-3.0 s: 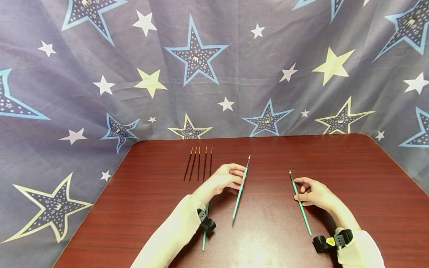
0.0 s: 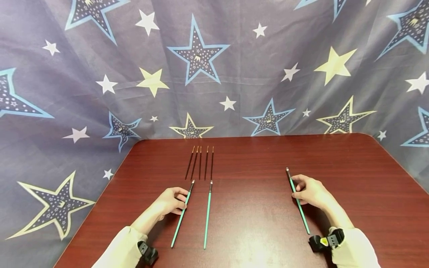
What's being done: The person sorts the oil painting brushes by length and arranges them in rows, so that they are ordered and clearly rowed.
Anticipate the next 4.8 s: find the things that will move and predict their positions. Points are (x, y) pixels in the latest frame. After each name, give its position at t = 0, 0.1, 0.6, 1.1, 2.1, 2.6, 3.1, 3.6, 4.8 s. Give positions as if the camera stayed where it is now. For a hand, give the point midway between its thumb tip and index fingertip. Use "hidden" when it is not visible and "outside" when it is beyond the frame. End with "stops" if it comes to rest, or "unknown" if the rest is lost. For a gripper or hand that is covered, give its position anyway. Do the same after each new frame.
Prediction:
long teal-handled paintbrush: (298, 200) (295, 201) (276, 205) (256, 209) (227, 214) (212, 215) (202, 214) (196, 215) (196, 214)
right hand: (285, 187) (283, 187) (264, 190) (244, 194) (218, 198) (205, 199) (198, 198) (194, 200) (197, 192)

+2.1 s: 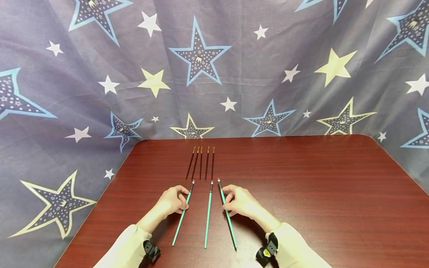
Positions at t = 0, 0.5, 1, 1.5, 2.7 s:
long teal-handled paintbrush: (227, 214) (212, 215) (202, 214) (197, 215) (197, 213)
right hand: (218, 198) (206, 199) (199, 198) (194, 200) (198, 192)

